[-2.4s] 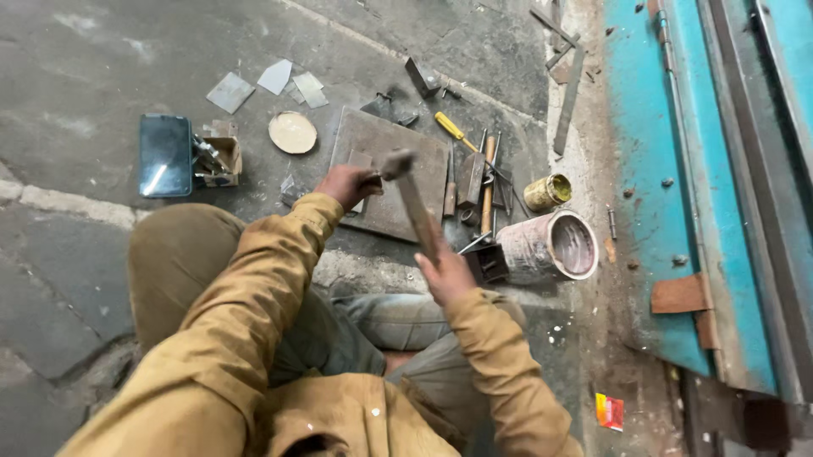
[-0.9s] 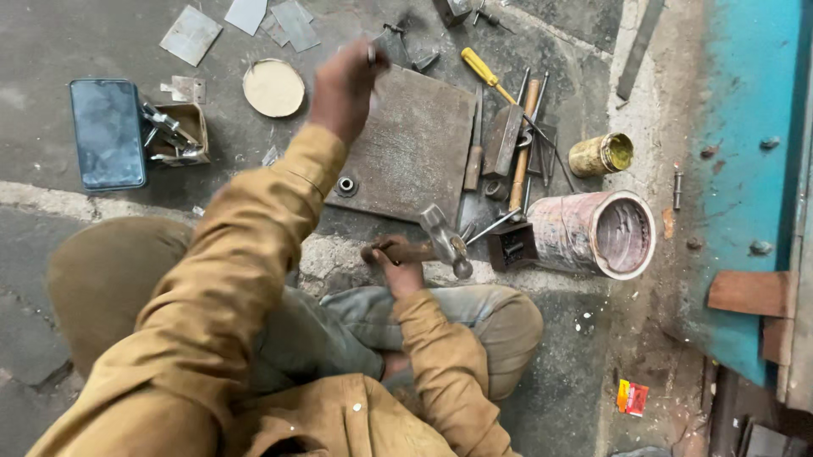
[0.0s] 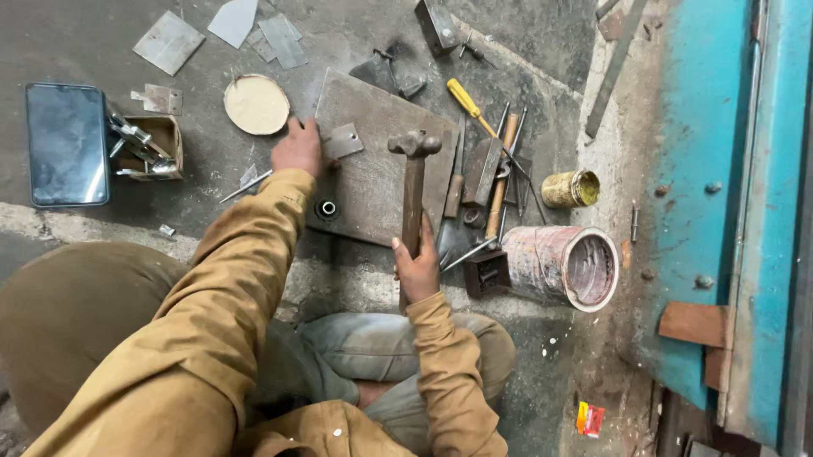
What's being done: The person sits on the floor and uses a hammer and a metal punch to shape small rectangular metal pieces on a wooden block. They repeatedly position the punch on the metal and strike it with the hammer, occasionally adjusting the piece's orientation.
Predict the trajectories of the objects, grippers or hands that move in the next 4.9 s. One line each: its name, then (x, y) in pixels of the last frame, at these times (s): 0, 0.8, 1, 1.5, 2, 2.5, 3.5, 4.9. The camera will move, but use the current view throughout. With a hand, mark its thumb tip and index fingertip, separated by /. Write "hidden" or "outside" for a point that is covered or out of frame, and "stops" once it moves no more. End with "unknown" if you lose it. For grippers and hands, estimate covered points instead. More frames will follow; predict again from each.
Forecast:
ball-peen hammer with wooden handle: (413, 203) (392, 193) (429, 167) (404, 188) (374, 351) (366, 363) (366, 363) (427, 273)
long thin metal punch: (260, 179) (277, 176) (279, 176) (281, 177) (309, 145) (302, 182) (313, 185) (354, 184)
rectangular sheet-metal strip: (335, 143) (351, 159) (351, 159) (355, 159) (344, 166) (334, 187) (336, 185) (335, 174)
left hand: (334, 154)/(318, 125) (347, 167)/(308, 129) (348, 168)/(311, 131) (350, 165)/(314, 129) (305, 153)/(301, 148) (316, 199)/(298, 190) (316, 157)/(305, 155) (371, 203)/(368, 190)
right hand: (395, 240)/(423, 209) (387, 223)/(407, 191) (410, 218)/(446, 189) (393, 219)/(414, 196) (379, 352)/(370, 328) (341, 202)/(337, 200) (332, 208)/(333, 207) (417, 343)/(454, 282)

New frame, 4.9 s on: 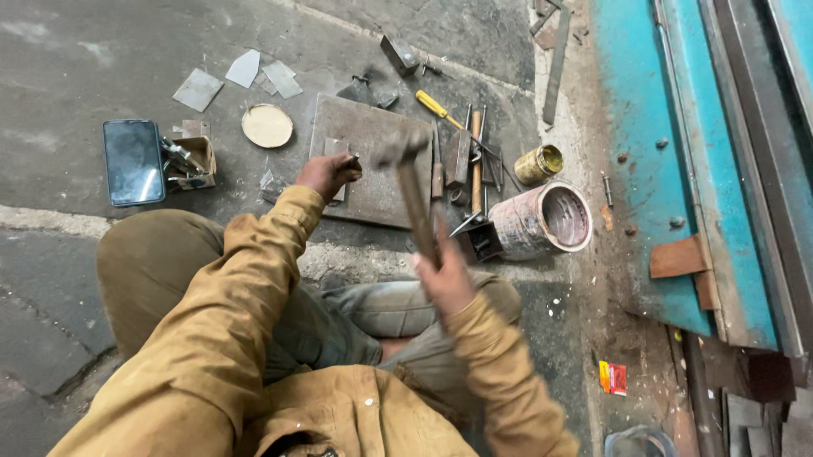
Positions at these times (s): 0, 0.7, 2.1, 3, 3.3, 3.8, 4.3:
ball-peen hammer with wooden handle: (417, 206) (603, 165) (405, 255) (389, 169) (393, 182) (417, 234) (407, 253)
long thin metal punch: (351, 160) (350, 165) (357, 118) (298, 165) (297, 164) (307, 154) (311, 162)
rectangular sheet-metal strip: (335, 159) (335, 159) (360, 149) (352, 162) (352, 160) (343, 157) (357, 167)
left hand: (366, 173)/(362, 164) (363, 173)/(358, 166) (367, 115)/(364, 113) (347, 165)/(318, 137) (348, 168)/(319, 136) (347, 171)/(334, 144) (351, 170)/(352, 155)
right hand: (418, 261)/(441, 211) (495, 215)/(515, 185) (370, 257)/(377, 253) (388, 204)/(403, 175) (390, 210)/(401, 177) (411, 248)/(425, 229) (411, 203)/(419, 177)

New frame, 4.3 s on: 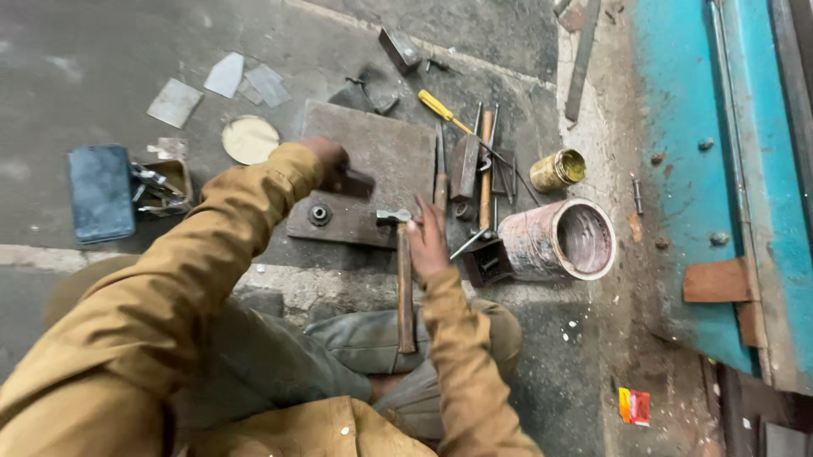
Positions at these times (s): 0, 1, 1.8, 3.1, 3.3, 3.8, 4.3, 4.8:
ball-peen hammer with wooden handle: (405, 277) hidden (403, 240) (484, 225) (386, 218) (397, 221) (402, 284) (414, 285)
long thin metal punch: (301, 175) (308, 200) (306, 186) (324, 199) (323, 211) (323, 201) (377, 101) (343, 124)
rectangular sheet-metal strip: (351, 183) (375, 196) (334, 192) (321, 196) (321, 196) (321, 196) (339, 176) (354, 160)
left hand: (340, 190)/(342, 172) (312, 200)/(321, 178) (317, 173)/(306, 167) (350, 194)/(347, 187) (350, 194)/(350, 186) (347, 192)/(350, 183) (376, 106)/(379, 102) (352, 121)/(354, 118)
right hand: (409, 224)/(419, 194) (360, 202)/(362, 199) (320, 211)/(331, 209) (429, 289)/(485, 237) (398, 257)/(411, 205) (402, 279)/(418, 228) (362, 281)/(368, 279) (374, 285)/(384, 280)

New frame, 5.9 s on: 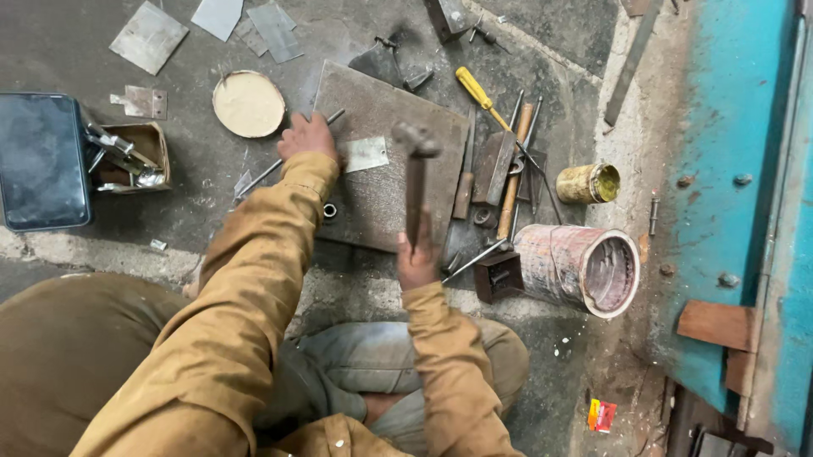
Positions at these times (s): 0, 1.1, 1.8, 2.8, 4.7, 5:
ball-peen hammer with wooden handle: (415, 194) (424, 191) (445, 253) (401, 302) (427, 279) (426, 197)
long thin metal punch: (283, 160) (300, 162) hidden (357, 308) stops
rectangular sheet-metal strip: (361, 155) (367, 154) (399, 184) stops
left hand: (323, 130)/(320, 118) (339, 145)/(331, 131) (378, 217)/(381, 207) (401, 100)/(388, 92) unknown
right hand: (404, 230)/(426, 202) (410, 236)/(438, 204) (433, 277)/(455, 247) (403, 316)/(405, 287) (416, 312)/(436, 277) (420, 240)/(451, 207)

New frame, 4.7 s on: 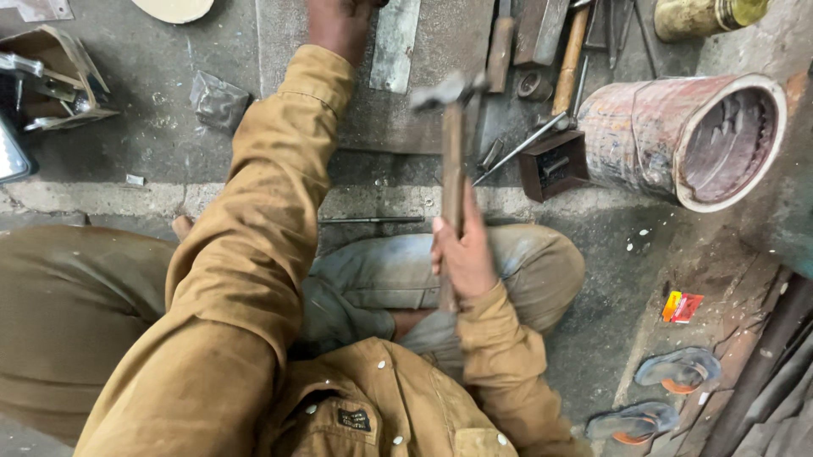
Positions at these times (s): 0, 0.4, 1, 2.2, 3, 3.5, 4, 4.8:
ball-peen hammer with wooden handle: (452, 178) (439, 62) (509, 140) (465, 78) (474, 192) (465, 189) (514, 101) (494, 157)
short thick pointed punch: hidden hidden hidden hidden (365, 31) (365, 29) (386, 26) (395, 32)
right hand: (440, 219)/(466, 173) (438, 128)/(476, 72) (481, 184)/(522, 145) (456, 148)/(497, 95) (454, 228)/(484, 185) (445, 230)/(478, 185) (459, 188)/(526, 146) (473, 198)/(510, 155)

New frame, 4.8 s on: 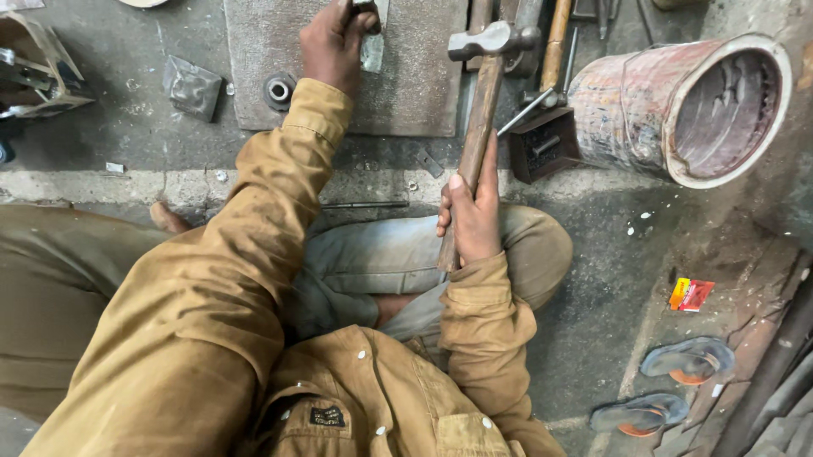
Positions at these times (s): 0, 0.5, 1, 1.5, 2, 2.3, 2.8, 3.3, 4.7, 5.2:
ball-peen hammer with wooden handle: (475, 137) (464, 133) (425, 91) (488, 90) (496, 87) (489, 90) (404, 19) (417, 43) (407, 214) (406, 219)
rectangular sheet-metal strip: (373, 36) (373, 36) (373, 36) (373, 36) (379, 4) outside outside outside outside outside
short thick pointed punch: (365, 9) (366, 7) (379, 19) (384, 58) (388, 94) stops
left hand: (368, 14)/(360, 12) (373, 14)/(363, 8) (386, 23)/(378, 5) (379, 93)/(358, 84) (369, 39)/(346, 15) (328, 5)/outside (319, 5)/outside (329, 15)/outside outside outside
right hand: (454, 180)/(492, 135) (441, 180)/(481, 132) (421, 155)/(451, 107) (439, 90)/(453, 83) (439, 85)/(451, 80) (435, 102)/(451, 89) (401, 78)/(419, 24) (418, 98)/(443, 43) (404, 230)/(418, 185) (406, 230)/(412, 196)

